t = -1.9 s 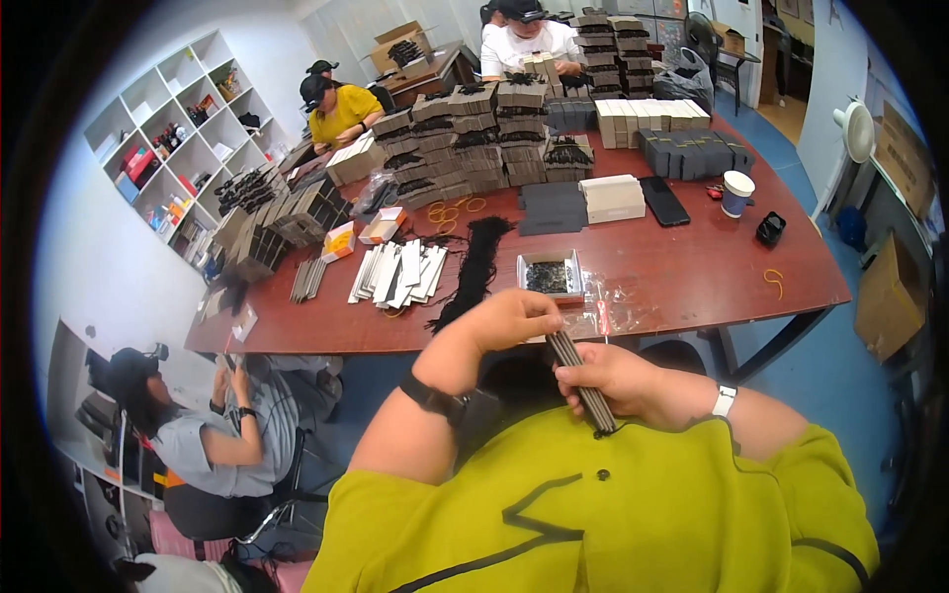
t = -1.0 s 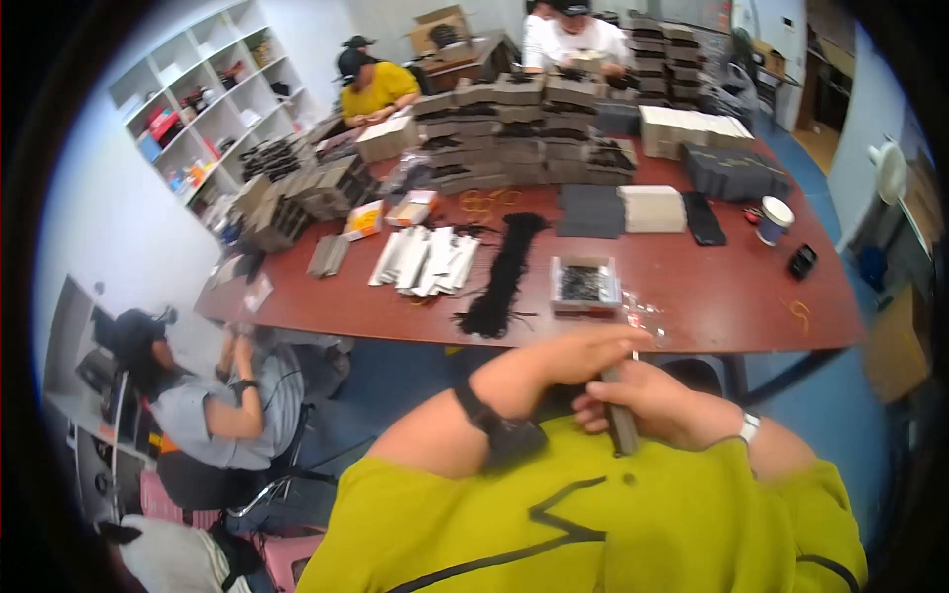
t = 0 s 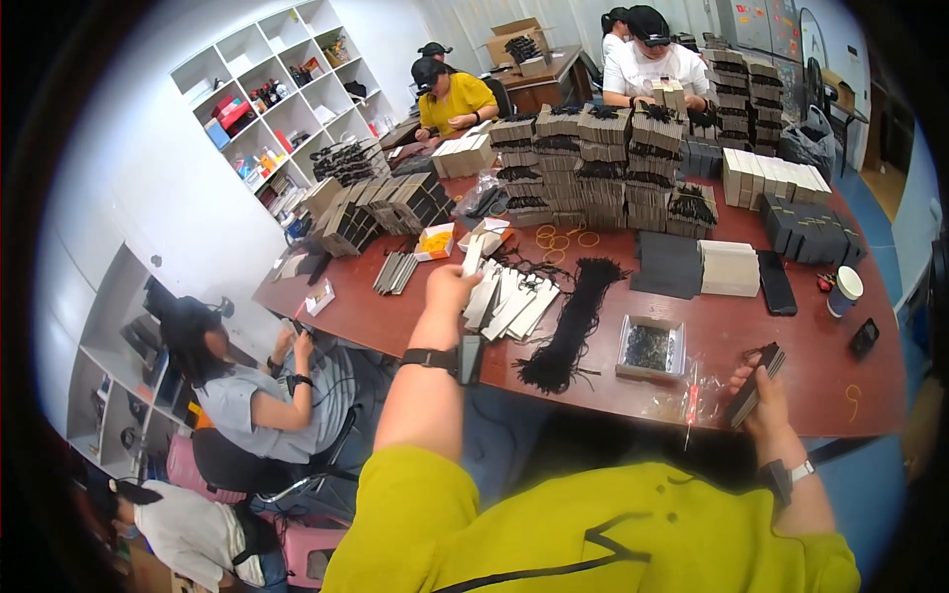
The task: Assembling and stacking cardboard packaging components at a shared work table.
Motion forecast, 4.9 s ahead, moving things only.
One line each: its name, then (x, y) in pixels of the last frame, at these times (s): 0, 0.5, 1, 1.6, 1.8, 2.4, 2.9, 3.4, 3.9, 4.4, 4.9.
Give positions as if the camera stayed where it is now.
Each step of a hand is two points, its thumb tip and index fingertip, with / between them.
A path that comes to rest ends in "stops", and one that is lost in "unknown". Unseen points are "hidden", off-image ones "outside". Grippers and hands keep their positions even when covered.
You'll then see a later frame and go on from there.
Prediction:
stack of grey cardboard tags with black cords: (755, 384) (753, 386) (749, 385) (747, 385) (748, 385) (746, 385) (745, 385) (744, 382) (687, 403) (682, 462) (685, 477)
bunch of white cardboard tags: (473, 258) (485, 281) (508, 303) (491, 283) (486, 268) (497, 271) (533, 298) (525, 270) (657, 362) hidden hidden
left hand: (485, 275)/(474, 280) (490, 306)/(472, 300) (522, 321)/(503, 308) (495, 304)/(478, 285) (496, 283)/(494, 280) (499, 283)/(487, 272) (536, 320)/(517, 306) (534, 281)/(527, 286) (660, 375)/(658, 369) (657, 436)/(663, 386) (694, 454)/(715, 404)
right hand: (759, 365)/(756, 363) (756, 369)/(753, 364) (754, 368)/(751, 362) (749, 367)/(748, 361) (750, 369)/(748, 363) (746, 368)/(746, 362) (746, 367)/(744, 361) (744, 362)/(743, 359) (685, 373)/(684, 369) (677, 445)/(669, 435) (671, 479)/(668, 442)

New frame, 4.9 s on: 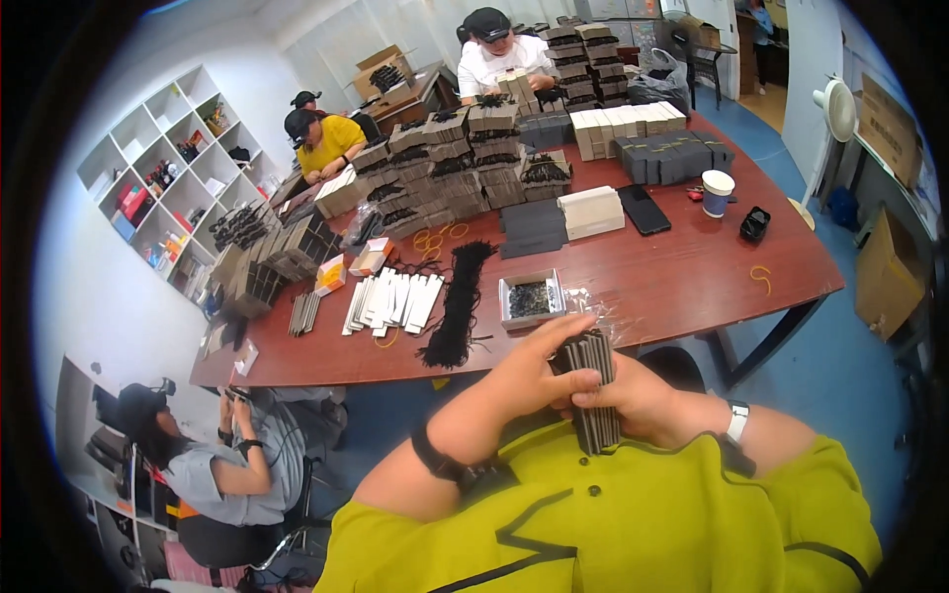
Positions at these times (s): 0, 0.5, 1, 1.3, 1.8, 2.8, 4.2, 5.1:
stack of grey cardboard tags with black cords: (592, 391) (591, 406) (596, 393) (596, 387) (599, 388) (653, 308) (649, 286) (609, 380)
bunch of white cardboard tags: hidden hidden hidden hidden (414, 299) (414, 299) (459, 266) hidden
left hand: (590, 367)/(592, 316) (566, 406)/(587, 358) (547, 306)/(535, 314) (567, 329)/(595, 361) (544, 308)/(538, 311) (455, 275)/(448, 288) (459, 289)/(444, 271) (594, 403)/(570, 369)
right hand: (574, 395)/(562, 366) (571, 433)/(559, 403) (581, 388)/(573, 374) (575, 382)/(565, 374) (579, 385)/(574, 377) (654, 290)/(642, 283) (637, 270)/(636, 264) (592, 379)/(590, 353)

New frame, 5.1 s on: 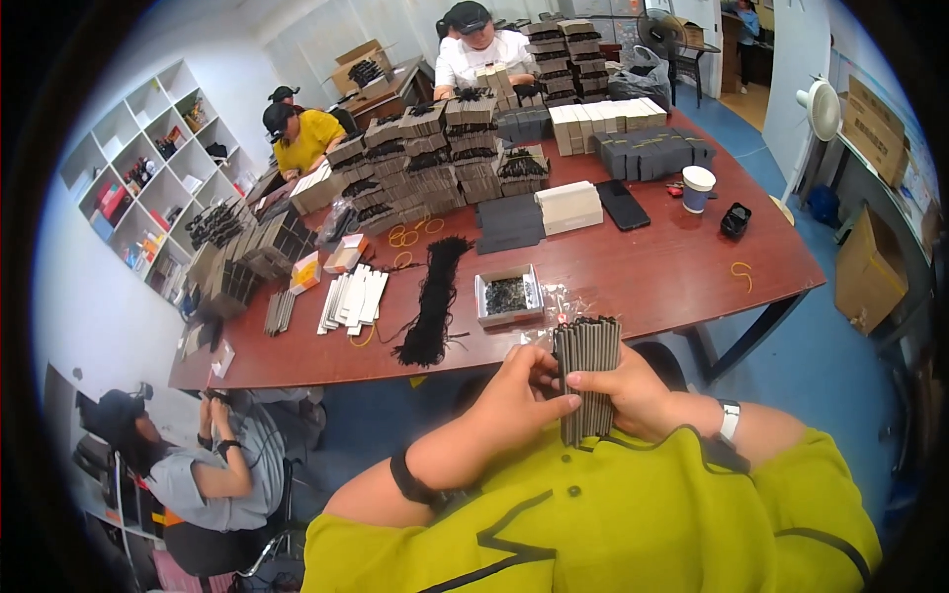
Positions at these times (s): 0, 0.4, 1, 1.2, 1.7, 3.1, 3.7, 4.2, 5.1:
stack of grey cardboard tags with black cords: (589, 378) (583, 390) (580, 393) (575, 395) (580, 406) (588, 387) stops
left hand: (574, 401)/(548, 368) (580, 400)/(571, 315) (584, 390)/(588, 330) (572, 392)/(577, 318) (604, 347)/(580, 345) (574, 371)/(567, 329) (575, 373)/(568, 330) (557, 371)/(560, 342) (587, 377)/(555, 368)
right hand: (571, 378)/(569, 351) (573, 393)/(565, 355) (570, 417)/(560, 384) (567, 419)/(560, 387) (574, 402)/(554, 384) (591, 404)/(551, 381) (594, 406)/(551, 382) (589, 404)/(556, 384) (582, 410)/(555, 390)

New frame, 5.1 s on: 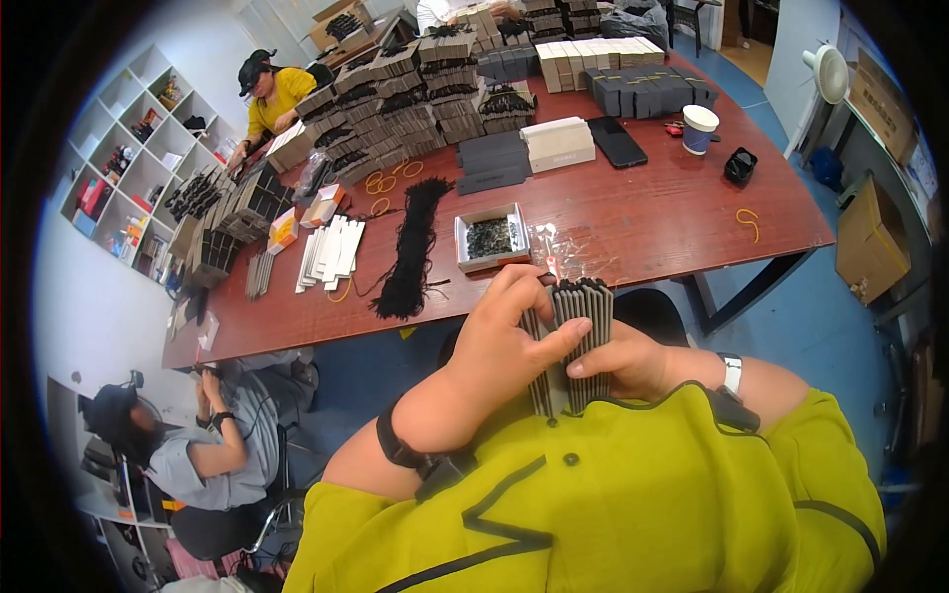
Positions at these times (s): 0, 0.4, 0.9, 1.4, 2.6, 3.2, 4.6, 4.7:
stack of grey cardboard tags with black cords: (575, 345) (574, 346) (566, 339) (587, 300) (639, 224) (635, 224) (623, 226) (627, 227)
bunch of white cardboard tags: hidden hidden hidden (295, 266) (328, 242) (327, 232) (301, 219) (308, 223)
left hand: (577, 329)/(541, 318) (577, 331)/(538, 317) (577, 318)/(536, 257) (616, 275)/(596, 237) (353, 256)/(337, 254) (340, 240)/(336, 245) (334, 219)/(322, 220) (327, 221)/(316, 225)
right hand: (573, 367)/(542, 343) (573, 370)/(541, 344) (572, 357)/(541, 328) (577, 303)/(557, 289) (640, 225)/(624, 208) (635, 228)/(618, 211) (626, 233)/(608, 213) (624, 232)/(606, 214)

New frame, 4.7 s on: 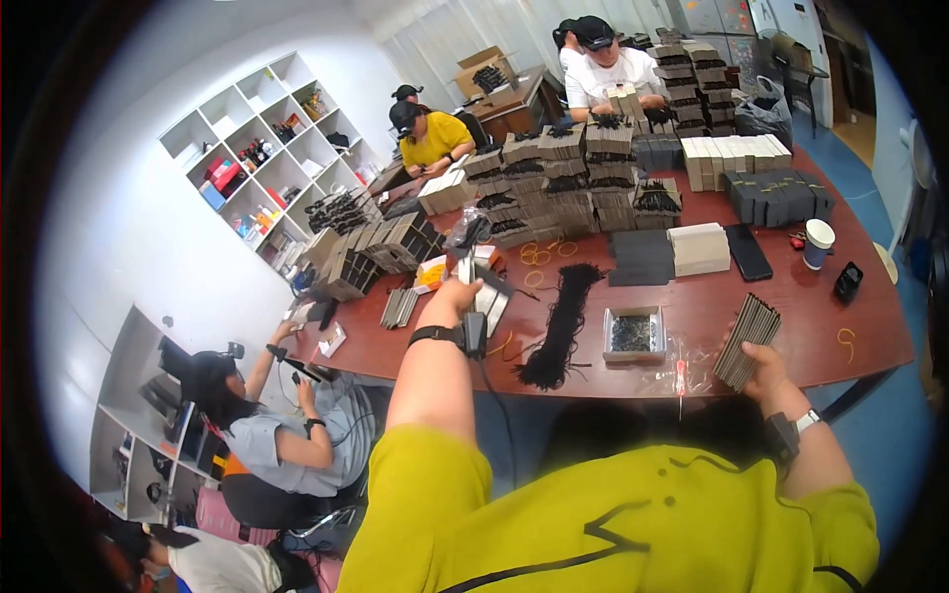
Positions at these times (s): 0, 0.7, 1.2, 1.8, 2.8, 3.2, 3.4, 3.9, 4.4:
stack of grey cardboard tags with black cords: (747, 341) (749, 346) (742, 343) (740, 345) (699, 401) (692, 420) (695, 419) (686, 422) (695, 422)
bunch of white cardboard tags: (470, 279) (502, 297) (445, 293) (505, 312) (683, 390) hidden hidden hidden hidden
left hand: (484, 279)/(471, 279) (493, 278)/(507, 300) (451, 286)/(450, 282) (485, 290)/(515, 295) (681, 407)/(663, 371) (662, 392)/(668, 355) (649, 377)/(654, 349) (648, 332)/(643, 325) (671, 412)/(677, 404)
right hand: (744, 347)/(732, 326) (746, 346)/(736, 334) (738, 346)/(728, 331) (733, 346)/(724, 329) (692, 408)/(676, 383) (701, 429)/(666, 411) (710, 428)/(671, 420) (702, 430)/(667, 427) (712, 427)/(668, 418)

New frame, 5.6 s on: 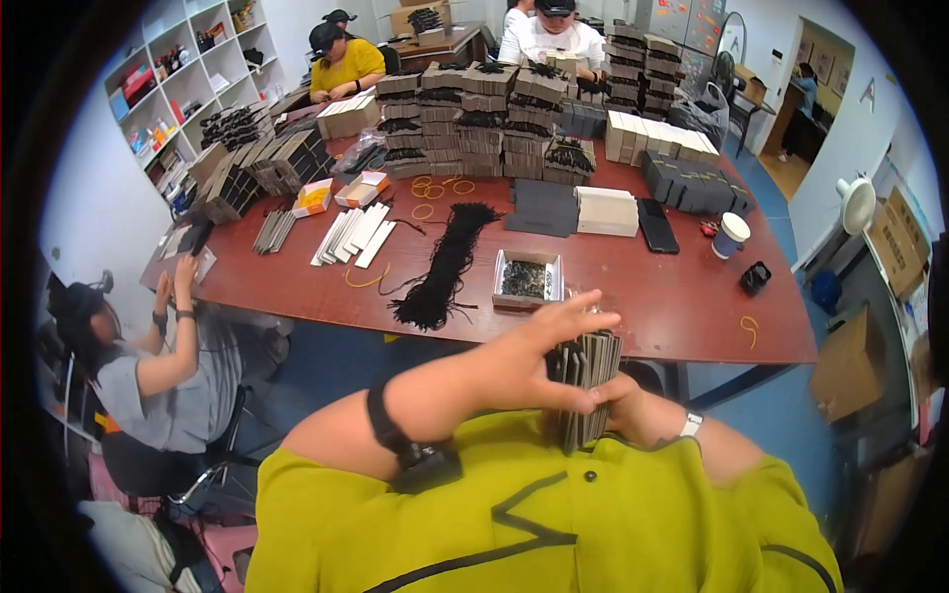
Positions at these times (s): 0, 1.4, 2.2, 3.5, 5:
stack of grey cardboard tags with black cords: (584, 390) (574, 388) (646, 356) (664, 311) (685, 319)
bunch of white cardboard tags: (366, 237) (366, 237) (366, 237) (359, 226) (683, 271)
left hand: (584, 414)/(611, 320) (615, 357)/(594, 324) (534, 254)/(528, 243) (363, 241)/(359, 237) (652, 292)/(646, 278)
right hand: (589, 395)/(553, 372) (576, 378)/(564, 366) (683, 349)/(625, 315) (688, 301)/(654, 287) (699, 316)/(679, 292)

